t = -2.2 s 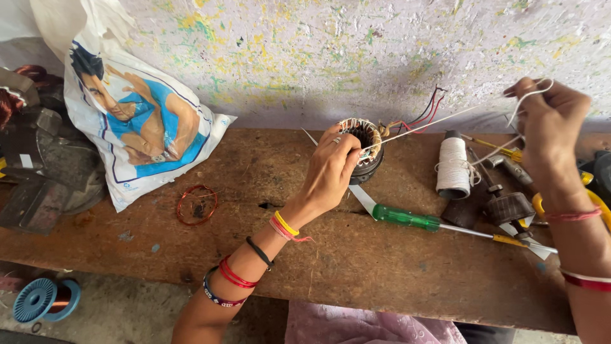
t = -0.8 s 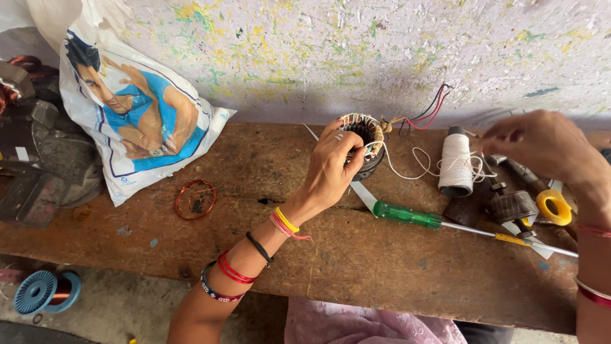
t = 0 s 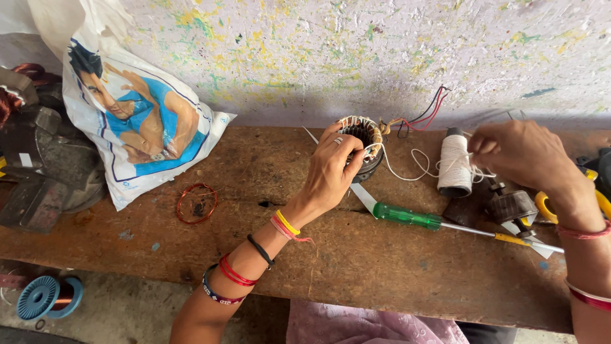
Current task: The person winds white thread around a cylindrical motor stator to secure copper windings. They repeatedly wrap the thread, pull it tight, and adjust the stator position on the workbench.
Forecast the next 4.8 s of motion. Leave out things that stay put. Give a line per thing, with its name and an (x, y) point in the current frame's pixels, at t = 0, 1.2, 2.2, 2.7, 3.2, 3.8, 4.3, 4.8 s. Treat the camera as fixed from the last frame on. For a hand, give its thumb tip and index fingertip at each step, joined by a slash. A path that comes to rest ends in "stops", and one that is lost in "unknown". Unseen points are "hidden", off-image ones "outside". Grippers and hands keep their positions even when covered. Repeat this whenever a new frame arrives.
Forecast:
length of white thread: (413, 177) (396, 165) (399, 161) (407, 160) (397, 171) (399, 173) (395, 177) (414, 178)
left hand: (363, 151)/(358, 153) (371, 158)/(364, 156) (374, 162)/(369, 158) (373, 164)/(369, 159) (387, 176)/(379, 164) (376, 163)/(374, 162) (381, 167)/(378, 162) (393, 193)/(385, 171)
right hand: (470, 157)/(474, 148) (405, 165)/(400, 163) (408, 157)/(410, 148) (418, 152)/(422, 146) (400, 166)/(396, 158) (417, 169)/(404, 160) (396, 170)/(394, 161) (458, 119)/(454, 119)

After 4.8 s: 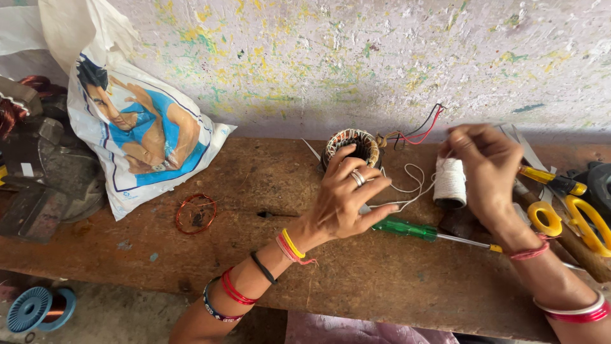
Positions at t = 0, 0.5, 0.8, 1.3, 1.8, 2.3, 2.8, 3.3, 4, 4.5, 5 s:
length of white thread: (412, 191) (401, 187) (430, 194) (416, 202) (411, 199) (403, 204) (405, 201) (399, 203) (401, 206) (399, 203) (403, 201)
left hand: (392, 206)/(385, 184) (402, 196)/(404, 183) (407, 214)/(413, 210) (355, 180)/(360, 172) (360, 168)/(358, 167) (373, 176)/(367, 163) (381, 218)/(381, 205) (380, 240)/(383, 227) (380, 238)/(388, 224) (386, 219)/(398, 204) (355, 176)/(357, 165)
right hand: (454, 134)/(450, 135) (412, 166)/(407, 166) (506, 112)/(498, 119) (501, 118)/(501, 103) (417, 167)/(413, 162) (410, 180)/(407, 177) (411, 179)/(408, 176) (407, 183)/(401, 180) (406, 186)/(400, 183) (407, 182)/(403, 178) (417, 171)/(413, 166)

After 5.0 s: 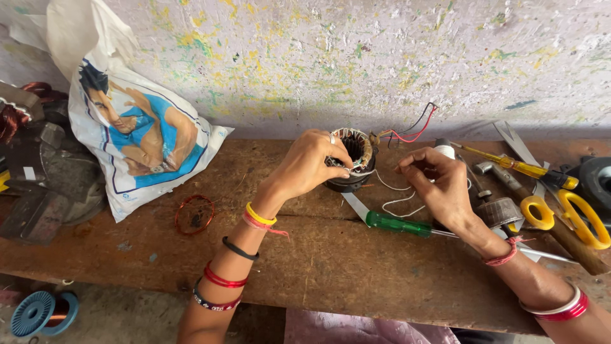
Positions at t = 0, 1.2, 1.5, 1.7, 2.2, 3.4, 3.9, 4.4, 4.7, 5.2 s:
length of white thread: (395, 199) (392, 187) (390, 186) (386, 184) (379, 179) (371, 168) (367, 163) (388, 211) (386, 200) (386, 190)
left hand: (347, 175)/(349, 164) (351, 157)/(345, 156) (352, 157)/(345, 157) (352, 157)/(345, 157) (351, 159)/(346, 157) (351, 160)/(347, 157) (347, 157)/(343, 157) (347, 156)/(341, 156) (347, 156)/(342, 154) (343, 156)/(338, 157)
right hand: (409, 170)/(405, 164) (402, 202)/(405, 203) (397, 204)/(395, 204) (393, 206)/(390, 202) (384, 203)/(376, 188) (383, 189)/(377, 175) (367, 193)/(358, 179) (370, 164)/(358, 151) (356, 152)/(348, 146) (347, 159)/(355, 155)

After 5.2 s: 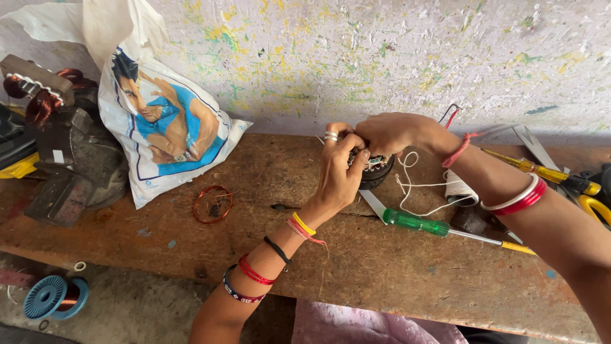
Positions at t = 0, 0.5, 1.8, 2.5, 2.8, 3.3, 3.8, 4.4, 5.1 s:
length of white thread: (407, 186) (407, 187) (408, 187) (405, 168) (406, 151) (393, 171) (391, 168) (416, 131) (392, 161)
right hand: (367, 154)/(375, 151) (368, 142)/(366, 138) (373, 131)/(370, 122) (499, 51)/(506, 53) (569, 21)/(570, 13) (380, 166)/(378, 152) (381, 147)/(380, 143) (564, 15)/(577, 35) (392, 152)/(383, 148)

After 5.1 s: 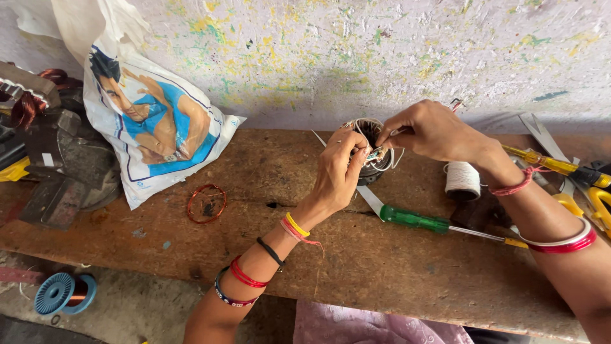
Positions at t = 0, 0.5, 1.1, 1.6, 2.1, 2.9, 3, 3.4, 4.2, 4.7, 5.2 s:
length of white thread: (388, 158) (396, 129) (395, 177) (398, 178) (397, 179) (393, 172) (382, 173) (377, 174) (412, 167) (405, 153) (406, 161)
left hand: (365, 148)/(361, 149) (365, 148)/(363, 147) (368, 149)/(365, 150) (370, 150)/(365, 149) (372, 153)/(368, 149) (373, 166)/(370, 150) (372, 164)/(370, 150) (371, 164)/(371, 151) (383, 175)/(370, 155) (383, 173)/(369, 154) (378, 157)/(375, 154)
right hand: (388, 148)/(378, 143) (413, 116)/(409, 112) (406, 174)/(392, 166) (383, 167)/(389, 157) (392, 182)/(387, 178) (405, 189)/(409, 189) (400, 208)/(418, 198) (393, 218)/(396, 215) (407, 142)/(394, 145) (404, 102)/(402, 109) (398, 143)/(394, 153)

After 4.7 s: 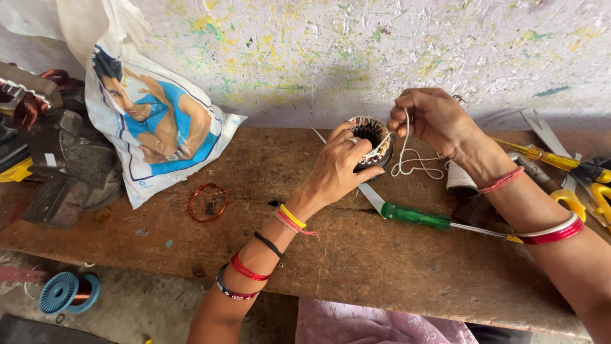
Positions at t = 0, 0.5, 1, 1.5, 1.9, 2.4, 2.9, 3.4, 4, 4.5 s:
length of white thread: (404, 151) (405, 158) (393, 131) (392, 153) (386, 137) (379, 139) (382, 128) (387, 146) (368, 141) (362, 137)
left hand: (382, 171)/(368, 152) (377, 155)/(374, 152) (360, 142)/(364, 145) (383, 144)/(382, 137) (388, 175)/(377, 128) (362, 168)/(364, 143) (364, 145)/(363, 143) (357, 136)/(364, 140) (378, 157)/(379, 158) (361, 135)/(367, 132)
right hand: (403, 100)/(402, 107) (397, 141)/(393, 151) (416, 138)/(418, 134) (379, 155)/(374, 141) (388, 143)/(385, 138) (380, 149)/(382, 148) (389, 135)/(391, 137) (406, 139)/(397, 136) (373, 136)/(365, 140) (396, 179)/(390, 171)

